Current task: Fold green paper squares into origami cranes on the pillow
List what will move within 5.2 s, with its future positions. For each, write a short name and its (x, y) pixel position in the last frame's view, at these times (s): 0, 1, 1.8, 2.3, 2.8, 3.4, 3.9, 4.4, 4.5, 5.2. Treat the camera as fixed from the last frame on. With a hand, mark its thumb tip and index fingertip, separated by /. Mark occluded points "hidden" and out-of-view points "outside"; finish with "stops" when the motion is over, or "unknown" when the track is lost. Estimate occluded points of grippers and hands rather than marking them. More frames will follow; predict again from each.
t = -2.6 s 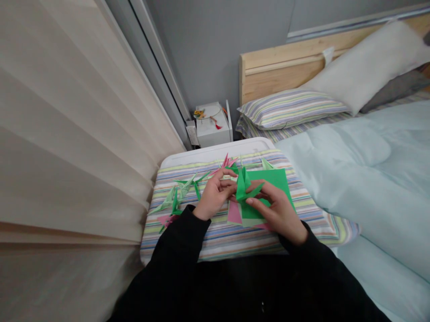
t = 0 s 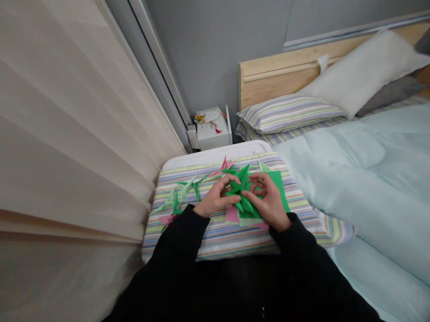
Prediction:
left hand: (243, 200)/(239, 186) (235, 182)/(236, 172) (236, 187)/(235, 179) (240, 191)/(241, 177) (241, 191)/(240, 184) (242, 189)/(237, 193) (244, 197)/(239, 187) (241, 189)/(236, 187) stops
right hand: (241, 191)/(247, 180) (239, 196)/(250, 170) (240, 192)/(244, 180) (241, 189)/(243, 180) (243, 190)/(239, 185) (242, 189)/(247, 197) (250, 181)/(251, 194) (242, 188)/(244, 189) (241, 187)/(246, 188) (241, 189)/(247, 184)

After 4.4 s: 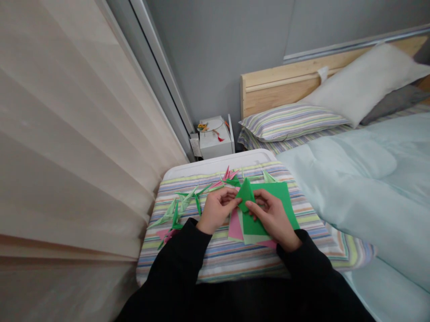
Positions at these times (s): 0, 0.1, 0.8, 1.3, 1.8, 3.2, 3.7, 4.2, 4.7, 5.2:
partly folded green origami paper: (246, 195) (247, 197) (246, 197) (244, 205) (249, 207) (250, 198) (251, 202) (251, 202) (245, 193) (248, 196)
left hand: (246, 201)/(240, 198) (247, 202)/(240, 198) (247, 203)/(239, 200) (246, 201)/(239, 201) (245, 200)/(236, 202) (245, 198)/(238, 194) (246, 198)/(237, 202) (240, 193)/(235, 193) (236, 191)/(230, 197) (243, 195)/(235, 198)
right hand: (246, 200)/(248, 201) (246, 199)/(251, 199) (245, 201)/(251, 195) (248, 202)/(248, 205) (248, 204)/(251, 209) (246, 204)/(252, 196) (244, 209)/(248, 196) (246, 209)/(252, 196) (244, 206)/(253, 191) (244, 206)/(250, 191)

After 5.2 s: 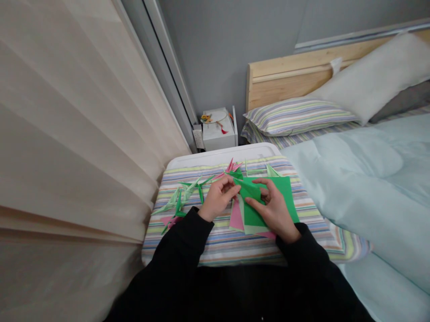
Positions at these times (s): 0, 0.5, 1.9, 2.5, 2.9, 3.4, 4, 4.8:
partly folded green origami paper: (249, 189) (249, 190) (247, 186) (246, 192) (249, 195) (259, 196) (244, 193) (246, 192)
left hand: (245, 187)/(237, 190) (247, 194)/(238, 180) (240, 191)/(246, 193) (249, 196)/(240, 184) (251, 197)/(242, 194) (241, 184)/(249, 182) (241, 189)/(247, 179) (246, 191)/(247, 193)
right hand: (245, 198)/(252, 184) (250, 191)/(255, 195) (258, 188)/(251, 194) (249, 193)/(252, 192) (248, 195)/(256, 187) (265, 194)/(262, 195) (247, 200)/(247, 193) (254, 191)/(254, 196)

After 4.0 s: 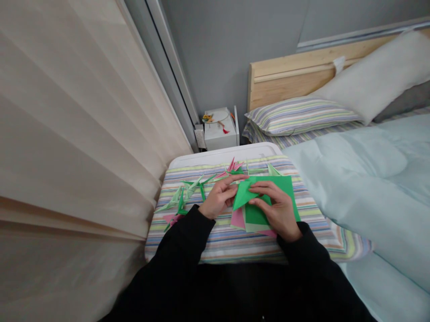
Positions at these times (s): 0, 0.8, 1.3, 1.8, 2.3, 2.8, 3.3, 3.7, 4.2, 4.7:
left hand: (243, 188)/(248, 178) (247, 190)/(249, 192) (249, 192)/(245, 188) (249, 192)/(241, 185) (252, 196)/(240, 198) (249, 189)/(235, 197) (249, 189)/(238, 195) (252, 193)/(236, 198) (249, 189)/(240, 194) (249, 193)/(240, 189)
right hand: (248, 199)/(248, 192) (256, 191)/(255, 196) (255, 192)/(259, 195) (253, 192)/(261, 190) (248, 195)/(259, 204) (249, 191)/(254, 199) (253, 190)/(257, 199) (249, 194)/(255, 201) (249, 192)/(255, 201) (257, 191)/(263, 197)

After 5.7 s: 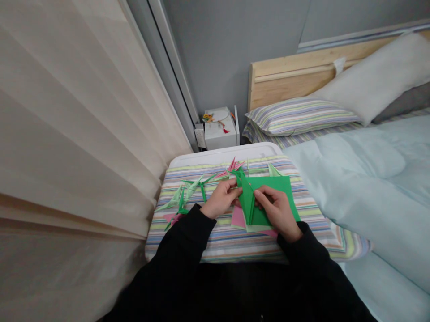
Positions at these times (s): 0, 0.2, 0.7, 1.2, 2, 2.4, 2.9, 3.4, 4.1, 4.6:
partly folded green origami paper: (247, 196) (247, 198) (248, 194) (251, 191) (251, 199) (250, 198) (253, 190) (253, 199) (249, 209) (247, 205)
left hand: (251, 190)/(248, 190) (250, 190)/(246, 188) (253, 198)/(243, 185) (254, 194)/(250, 196) (257, 209)/(255, 199) (253, 201)/(250, 197) (252, 198)/(244, 200) (254, 202)/(230, 204) (258, 211)/(248, 199) (255, 203)/(247, 193)
right hand: (254, 190)/(256, 203) (251, 195)/(255, 203) (249, 194)/(255, 199) (247, 196)/(258, 200) (253, 191)/(258, 202) (253, 191)/(255, 197) (260, 188)/(266, 189) (260, 189)/(266, 194) (255, 191)/(261, 201) (251, 192)/(255, 196)

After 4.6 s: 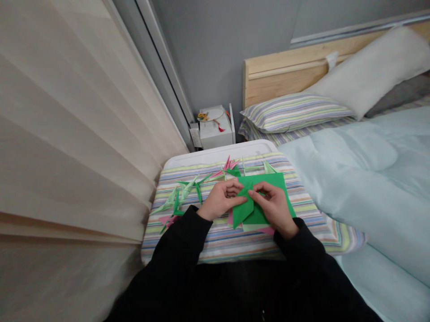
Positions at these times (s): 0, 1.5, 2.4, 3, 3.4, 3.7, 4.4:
partly folded green origami paper: (244, 204) (242, 201) (243, 192) (243, 201) (239, 193) (243, 188) (247, 190)
left hand: (251, 202)/(243, 192) (249, 193)/(241, 191) (244, 191)/(239, 188) (249, 196)/(242, 197) (238, 183)/(234, 183) (240, 185)/(234, 186) (248, 195)/(235, 196)
right hand: (247, 191)/(252, 195) (241, 196)/(244, 198) (243, 196)/(249, 200) (245, 196)/(248, 199) (252, 189)/(252, 193) (245, 193)/(251, 197) (244, 194)/(251, 185)

